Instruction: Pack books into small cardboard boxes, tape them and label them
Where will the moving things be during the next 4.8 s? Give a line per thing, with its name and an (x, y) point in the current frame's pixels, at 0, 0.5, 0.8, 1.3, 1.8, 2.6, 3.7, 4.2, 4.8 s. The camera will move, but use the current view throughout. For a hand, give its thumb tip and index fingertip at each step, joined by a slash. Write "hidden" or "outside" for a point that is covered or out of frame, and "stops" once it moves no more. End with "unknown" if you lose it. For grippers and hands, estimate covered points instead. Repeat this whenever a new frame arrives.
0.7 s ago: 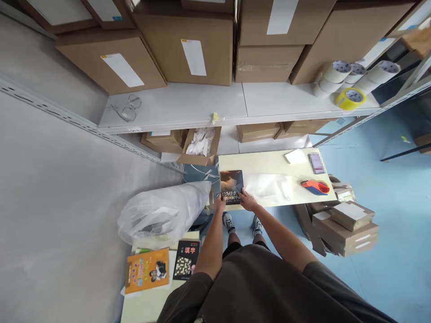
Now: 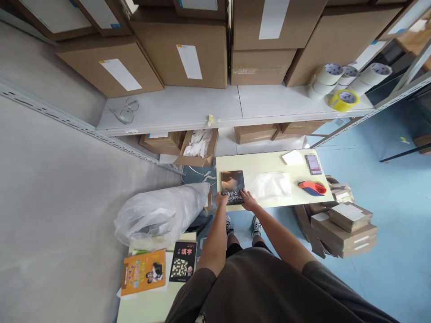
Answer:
dark-covered book: (232, 187) (231, 187) (232, 186) (251, 180) (257, 180) (253, 182) (261, 178) (262, 181) (243, 173)
white foam wrapping sheet: (264, 186) (265, 185) (266, 186) (274, 184) (271, 184) (261, 186) (263, 182) (263, 184) (243, 177)
left hand: (228, 196)/(224, 194) (228, 197)/(223, 193) (229, 195)/(226, 193) (262, 195)/(259, 184) (261, 195)/(262, 190) (246, 192)/(240, 188) (279, 198)/(277, 192) (271, 196)/(271, 191) (239, 190)/(238, 181)

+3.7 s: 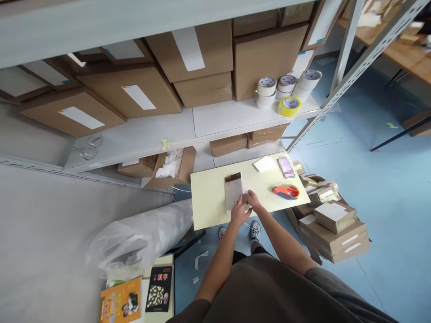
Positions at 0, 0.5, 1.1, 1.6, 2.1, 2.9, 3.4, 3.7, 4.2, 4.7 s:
dark-covered book: (234, 190) (238, 192) (218, 187) (200, 183) (198, 184) (206, 187) stops
white foam wrapping sheet: (235, 194) (238, 196) (218, 191) (200, 186) (199, 189) (206, 192) stops
left hand: (250, 209)/(249, 203) (245, 208)/(246, 202) (215, 205)/(214, 196) (198, 200)/(197, 192) (196, 201)/(194, 194) (170, 274)/(160, 267) outside outside outside outside
right hand: (244, 194)/(243, 195) (248, 200)/(247, 195) (225, 192)/(227, 190) (206, 187)/(209, 185) (207, 188)/(209, 182) (192, 234)/(187, 223) outside outside unknown

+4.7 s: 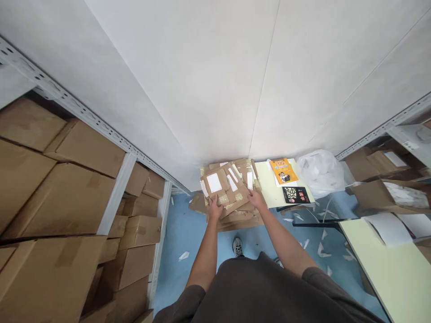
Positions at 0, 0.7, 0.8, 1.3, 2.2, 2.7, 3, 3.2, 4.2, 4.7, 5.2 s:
small cardboard box with white labels: hidden hidden hidden hidden (256, 187) (257, 188) (258, 189) (259, 188) (266, 183) (297, 174) (342, 178)
left hand: (223, 205)/(216, 195) (232, 213)/(230, 198) (229, 212)/(230, 198) (227, 211)/(229, 199) (246, 213)/(248, 196) (253, 213)/(253, 196) (256, 214)/(258, 197) (259, 214)/(262, 197) (257, 215)/(258, 198) (253, 213)/(257, 199) (301, 193)/(297, 190)
right hand: (248, 197)/(246, 194) (251, 197)/(250, 195) (249, 198)/(248, 196) (248, 198)/(247, 198) (260, 199)/(260, 193) (261, 199)/(261, 200) (261, 200)/(263, 203) (262, 200)/(264, 202) (275, 196)/(276, 194) (319, 196)/(320, 195) (384, 223)/(378, 219)

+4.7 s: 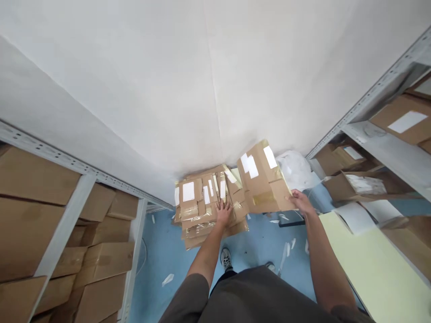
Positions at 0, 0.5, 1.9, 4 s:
small cardboard box with white labels: (265, 179) (303, 178) (376, 243) outside
left hand: (231, 222)/(235, 208) (271, 197)/(268, 194) unknown
right hand: (285, 198)/(287, 197) (337, 218)/(335, 214) (353, 264)/(364, 258) outside

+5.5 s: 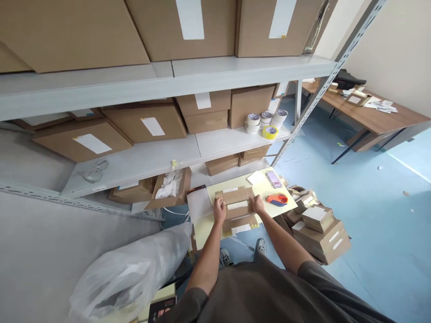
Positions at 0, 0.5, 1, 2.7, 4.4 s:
red and blue tape dispenser: (277, 199) (277, 199) (272, 197) (245, 198) (251, 193)
right hand: (250, 196)/(253, 197) (264, 191)/(263, 185) (279, 201)/(278, 199) (247, 202)/(246, 199) (252, 194)/(258, 193)

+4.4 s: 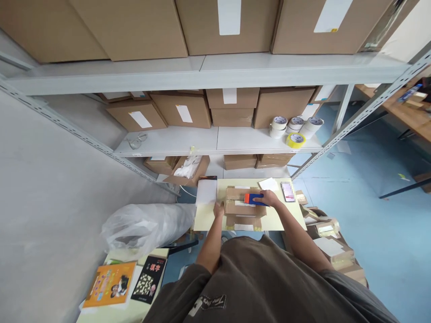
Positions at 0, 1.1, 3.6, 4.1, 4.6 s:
small cardboard box with white labels: hidden (244, 206) (245, 201) (247, 193) (251, 193)
red and blue tape dispenser: (255, 198) hidden (285, 209) stops

